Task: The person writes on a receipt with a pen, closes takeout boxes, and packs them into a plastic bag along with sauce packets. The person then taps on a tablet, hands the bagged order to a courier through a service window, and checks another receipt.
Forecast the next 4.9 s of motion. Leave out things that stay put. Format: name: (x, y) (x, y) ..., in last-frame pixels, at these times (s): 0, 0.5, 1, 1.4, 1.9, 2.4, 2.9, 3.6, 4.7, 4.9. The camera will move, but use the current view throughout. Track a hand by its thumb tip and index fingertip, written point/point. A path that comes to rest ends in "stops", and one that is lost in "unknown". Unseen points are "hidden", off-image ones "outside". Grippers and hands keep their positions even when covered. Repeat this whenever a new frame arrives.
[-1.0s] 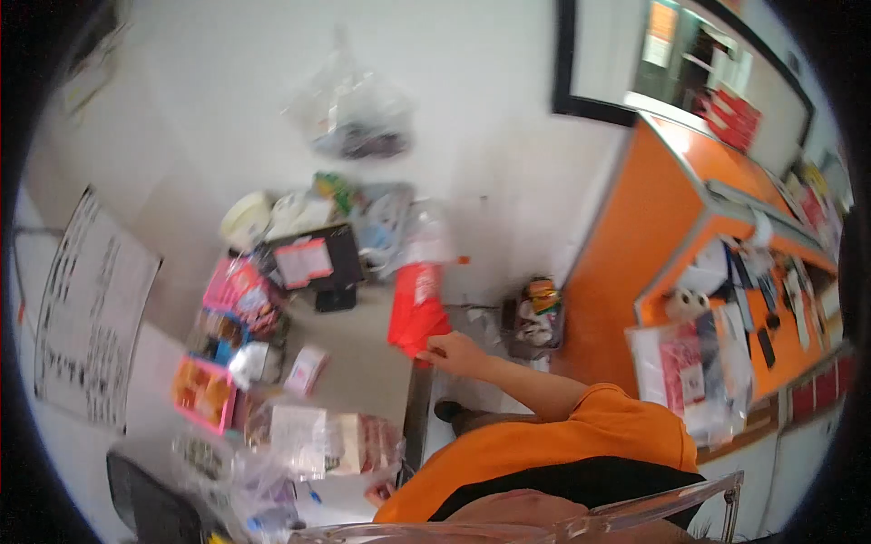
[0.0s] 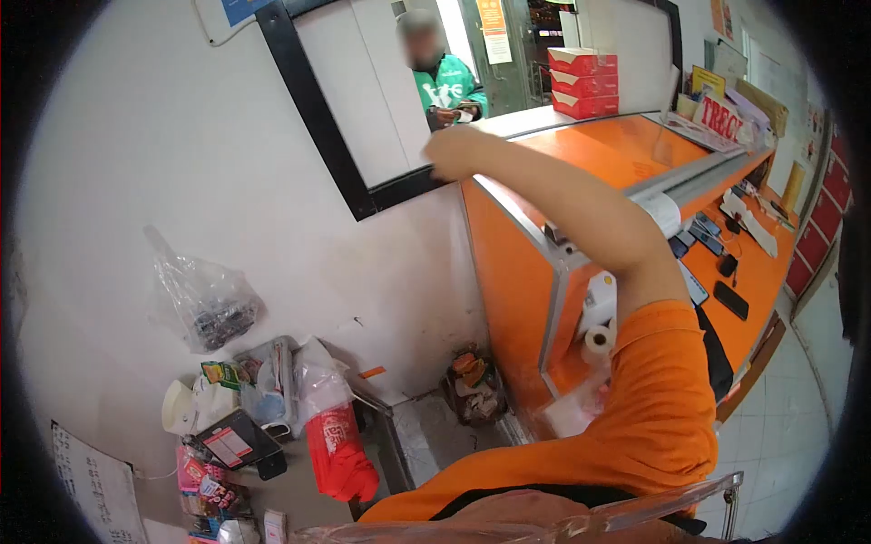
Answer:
white paper receipt: (465, 117) (465, 117) (446, 110) (201, 310) outside outside outside outside outside outside
left hand: (423, 449)/(416, 450) (438, 433)/(433, 436) (429, 468)/(428, 472) (390, 499)/(384, 491) outside unknown
right hand: (437, 176)/(448, 167) (503, 144)/(492, 135) (501, 110)/(486, 102) (383, 151)/(360, 140) outside outside outside outside unknown

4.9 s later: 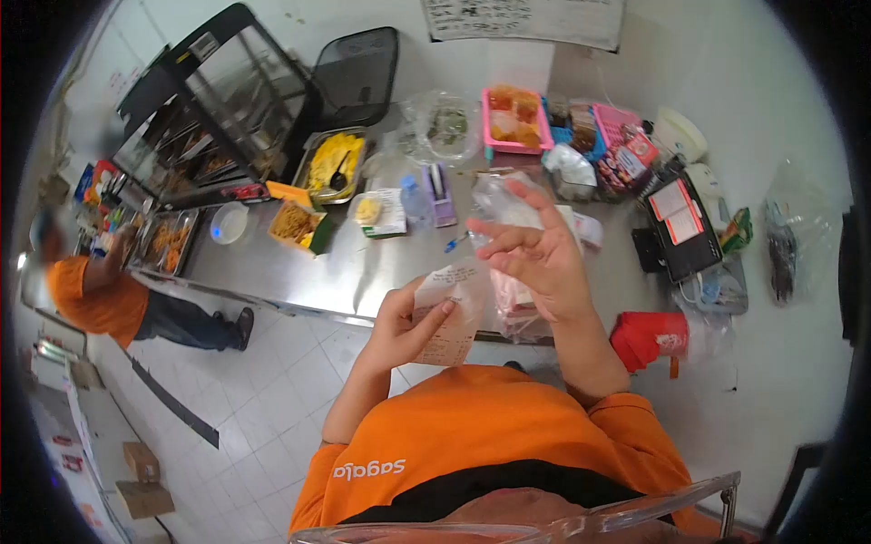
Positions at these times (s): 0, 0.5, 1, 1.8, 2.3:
white paper receipt: (450, 311) (593, 251) (555, 262) (553, 268) (554, 271)
left hand: (450, 306)/(453, 281) (581, 324)/(585, 315) (557, 309)/(554, 304) (546, 331)/(545, 325) (553, 331)/(549, 314)
right hand: (494, 262)/(508, 182) (597, 171)/(608, 142) (532, 214)/(514, 200) (570, 327)/(569, 328) (571, 327)/(569, 329)

